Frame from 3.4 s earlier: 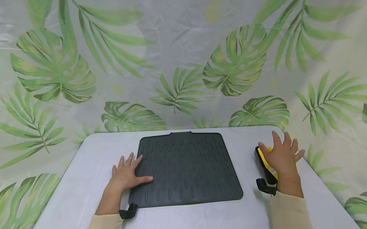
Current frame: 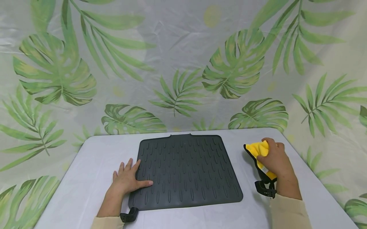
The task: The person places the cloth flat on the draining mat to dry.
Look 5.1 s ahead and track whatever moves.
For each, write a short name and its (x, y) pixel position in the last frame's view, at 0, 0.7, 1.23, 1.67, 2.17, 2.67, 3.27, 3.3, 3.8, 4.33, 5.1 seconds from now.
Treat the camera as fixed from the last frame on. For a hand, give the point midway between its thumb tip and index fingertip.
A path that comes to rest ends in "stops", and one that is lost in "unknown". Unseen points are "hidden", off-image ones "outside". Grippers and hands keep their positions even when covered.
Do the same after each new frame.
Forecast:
yellow cloth with black trim: (260, 155) (250, 151) (241, 150) (236, 148) (230, 147) (225, 147) (220, 147) (219, 147) (215, 149) (210, 149) (203, 152)
right hand: (262, 149) (252, 143) (244, 142) (240, 141) (234, 140) (229, 141) (224, 142) (223, 142) (218, 144) (214, 145) (207, 149)

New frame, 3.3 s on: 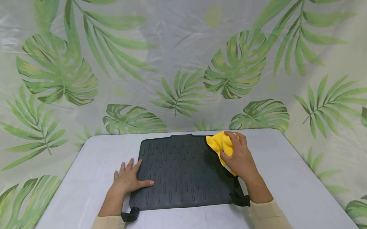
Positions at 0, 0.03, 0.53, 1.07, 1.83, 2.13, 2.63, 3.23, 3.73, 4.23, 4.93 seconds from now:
yellow cloth with black trim: (221, 148) (221, 148) (216, 149) (212, 150) (205, 152) (200, 154) (195, 155) (188, 160) (185, 163) (186, 165) (187, 166)
right hand: (225, 142) (224, 142) (219, 144) (215, 145) (208, 149) (204, 151) (199, 152) (192, 157) (189, 160) (190, 161) (194, 170)

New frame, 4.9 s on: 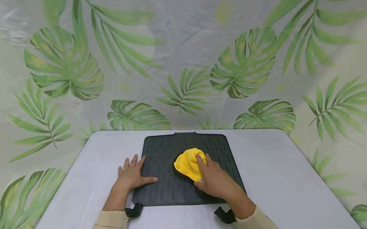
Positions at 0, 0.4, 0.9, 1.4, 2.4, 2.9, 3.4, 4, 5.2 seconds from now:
right hand: (198, 168) (194, 169) (194, 167) (196, 164) (211, 162) (203, 161) (199, 160) (206, 160) (195, 166)

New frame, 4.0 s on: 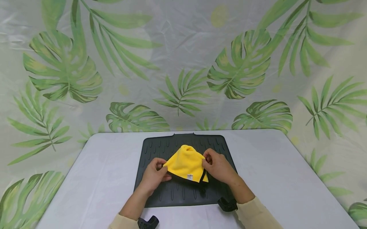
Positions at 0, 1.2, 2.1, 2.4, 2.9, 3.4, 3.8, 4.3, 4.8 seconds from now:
left hand: (171, 164) (179, 165) (159, 160) (156, 159) (162, 159) (170, 162) (170, 164) (170, 167) (165, 168)
right hand: (205, 160) (193, 167) (211, 152) (215, 150) (218, 154) (206, 154) (205, 154) (206, 155) (213, 152)

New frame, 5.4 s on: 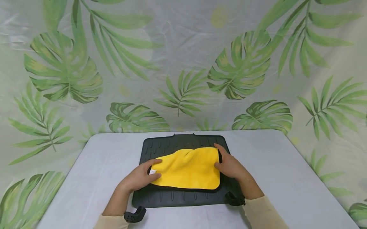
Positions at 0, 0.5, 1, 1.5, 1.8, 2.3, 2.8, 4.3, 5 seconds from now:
yellow cloth with black trim: (186, 169) (188, 173) (189, 176) (189, 176) (188, 175) (185, 171) stops
left hand: (165, 168) (163, 173) (167, 165) (172, 162) (166, 157) (160, 156) (161, 159) (161, 155) (158, 156)

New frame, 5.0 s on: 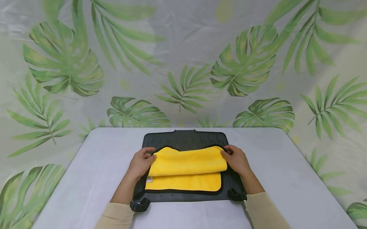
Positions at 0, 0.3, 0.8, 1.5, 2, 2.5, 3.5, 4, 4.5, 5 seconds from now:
yellow cloth with black trim: (186, 168) (185, 167) (186, 168) (184, 165) (183, 165) (183, 165) (185, 160) (184, 161) stops
left hand: (159, 152) (155, 150) (159, 148) (154, 140) (154, 143) (156, 147) (160, 139) (160, 149) (159, 165) (158, 168)
right hand: (224, 150) (224, 149) (224, 150) (221, 150) (218, 147) (214, 146) (217, 136) (218, 146) (216, 167) (221, 169)

